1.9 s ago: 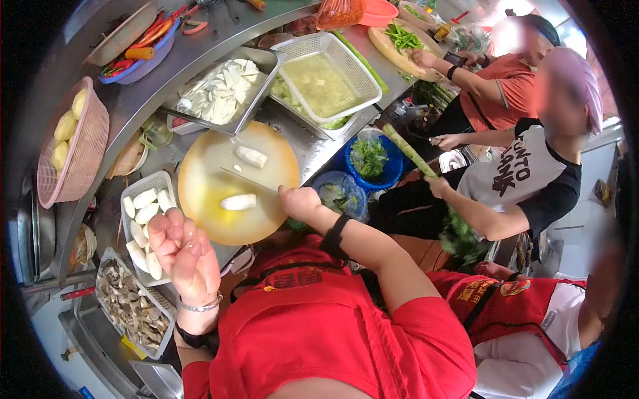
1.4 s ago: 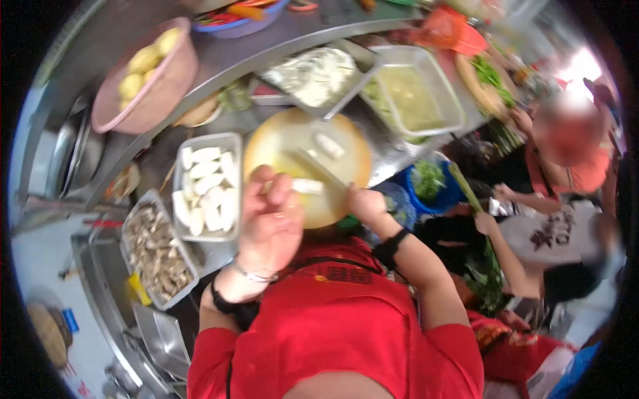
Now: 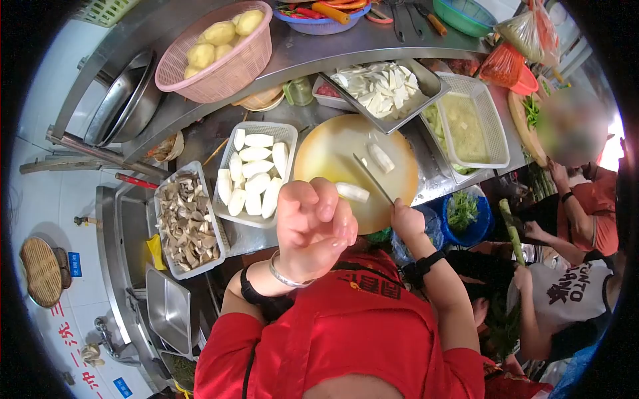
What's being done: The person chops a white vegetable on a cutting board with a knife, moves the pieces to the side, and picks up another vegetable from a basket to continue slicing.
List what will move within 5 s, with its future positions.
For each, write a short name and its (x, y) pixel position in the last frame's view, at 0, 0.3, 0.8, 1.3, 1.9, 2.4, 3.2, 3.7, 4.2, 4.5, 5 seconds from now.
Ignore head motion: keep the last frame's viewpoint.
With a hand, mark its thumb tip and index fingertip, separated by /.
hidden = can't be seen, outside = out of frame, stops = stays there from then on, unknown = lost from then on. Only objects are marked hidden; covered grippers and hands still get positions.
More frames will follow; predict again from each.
steel cleaver: (374, 180) (374, 180) (374, 179) (376, 182) (375, 180) (369, 195) (360, 191) (357, 191) (355, 190) stops
left hand: (344, 247)/(307, 198) (344, 248)/(305, 200) (317, 241)/(305, 181) (342, 212)/(320, 176) (352, 201)/(355, 182) (345, 200)/(346, 192) (343, 199)/(344, 195) stops
right hand: (391, 207)/(399, 210) (391, 207)/(399, 210) (392, 208)/(399, 210) (394, 212)/(397, 208) (394, 212)/(396, 210) (390, 225)/(394, 225) (381, 219)/(387, 219) (378, 220)/(384, 221) (379, 218)/(385, 218) (379, 217)/(385, 217) (370, 219)/(379, 219)

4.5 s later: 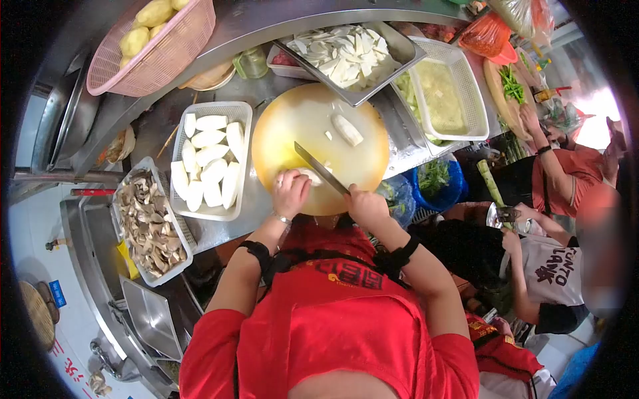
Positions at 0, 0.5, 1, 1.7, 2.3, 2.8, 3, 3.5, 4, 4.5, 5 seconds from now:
right hand: (349, 197)/(355, 196) (340, 198)/(349, 198) (339, 199)/(349, 200) (339, 200)/(348, 199) (342, 200)/(349, 198) (340, 197)/(349, 198) (337, 195)/(346, 194) (337, 195)/(347, 194) (332, 193)/(342, 194) (337, 192)/(347, 192) (329, 190)/(339, 187)

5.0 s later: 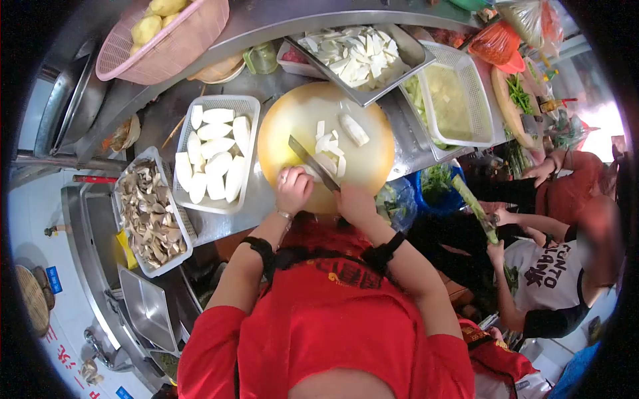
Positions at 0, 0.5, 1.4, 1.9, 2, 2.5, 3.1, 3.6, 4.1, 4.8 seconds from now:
steel cleaver: (313, 164) (329, 156) (320, 167) (314, 166) (317, 167) (311, 166) (309, 167) stops
white mushroom stem piece: (309, 173) (298, 182) (309, 177) (309, 176) stops
left hand: (310, 179)/(309, 178) (300, 171)/(302, 165) (300, 181)/(301, 178) stops
right hand: (333, 188)/(343, 186) (348, 186)/(357, 187) (344, 194)/(351, 192) (343, 197)/(346, 198) (343, 197)/(350, 199) (335, 191)/(345, 189) stops

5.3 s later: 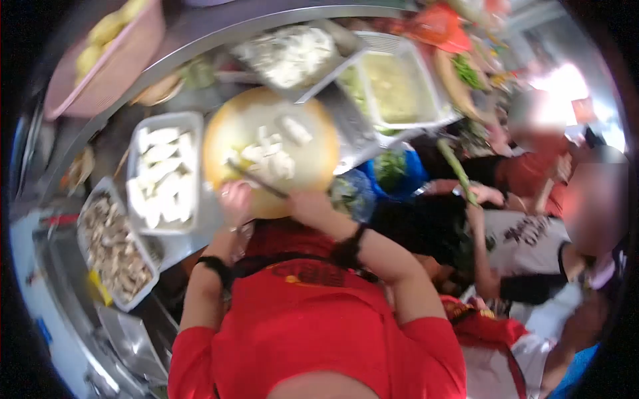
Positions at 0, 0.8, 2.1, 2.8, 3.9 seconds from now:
steel cleaver: (257, 180) (261, 174) (261, 164) (303, 174) (285, 195)
bunch of white mushroom slices: (270, 158) (270, 158) (270, 158) (273, 143) (262, 151)
left hand: (248, 190)/(247, 189) (247, 189)/(246, 185) (248, 185)/(245, 182) (288, 161)/(286, 157) (278, 162)/(255, 142)
right hand: (291, 204)/(296, 205) (289, 198)/(296, 197) (288, 191)/(297, 188) (321, 194)/(322, 186) (296, 210)/(293, 209)

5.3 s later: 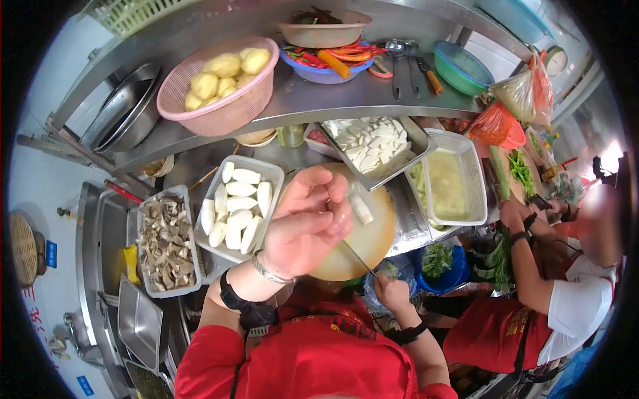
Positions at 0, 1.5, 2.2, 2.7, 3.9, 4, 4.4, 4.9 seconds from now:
steel cleaver: (355, 256) (323, 241) (338, 240) (335, 238) (330, 236) (333, 236) (331, 234) (329, 232)
white mushroom stem piece: (361, 209) (297, 239) (322, 243) (323, 244) (323, 244) (320, 243) stops
left hand: (324, 225)/(322, 170) (294, 245)/(289, 228) (317, 243)/(314, 239) stops
right hand: (376, 281)/(381, 280) (347, 265)/(352, 265) (357, 268)/(364, 268) (350, 267)/(359, 268) stops

